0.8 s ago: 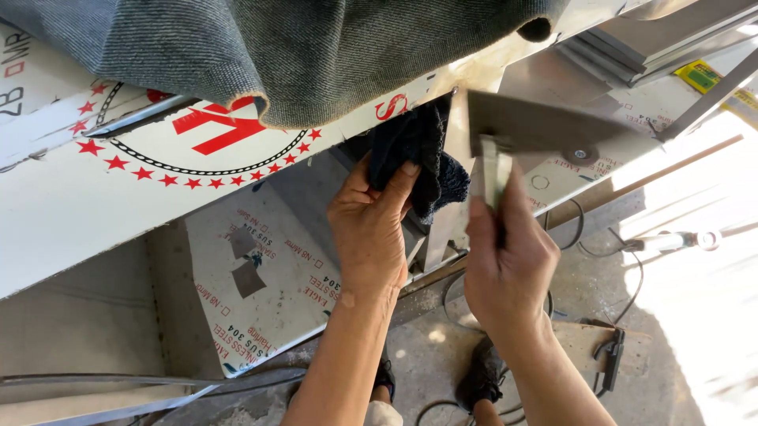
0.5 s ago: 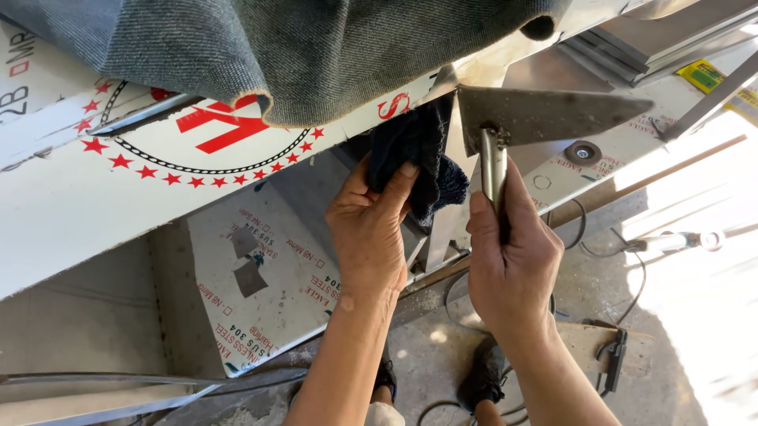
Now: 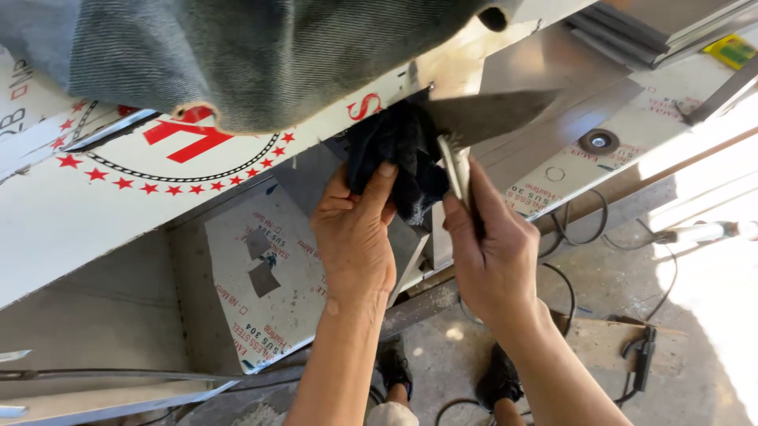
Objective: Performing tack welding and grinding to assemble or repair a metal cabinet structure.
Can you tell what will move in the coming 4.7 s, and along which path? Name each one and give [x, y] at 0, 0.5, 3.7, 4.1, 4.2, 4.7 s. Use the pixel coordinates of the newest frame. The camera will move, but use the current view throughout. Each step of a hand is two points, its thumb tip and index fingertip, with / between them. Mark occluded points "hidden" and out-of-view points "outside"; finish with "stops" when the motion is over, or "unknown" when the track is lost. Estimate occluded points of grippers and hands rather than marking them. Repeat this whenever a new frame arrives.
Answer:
dark blue cloth: [397, 156] [371, 93] hidden hidden hidden hidden
metal hammer with flat triangular head: [468, 130] [539, 282] [584, 335] hidden hidden hidden
green angle grinder: [705, 232] hidden [552, 321] outside outside outside
left hand: [386, 167]/[378, 156] [356, 104]/[347, 86] [521, 377]/[509, 391] outside outside outside
right hand: [457, 204]/[476, 159] [530, 312]/[527, 311] [548, 366]/[544, 370] [738, 417]/[700, 389] [752, 395]/[703, 361] unknown

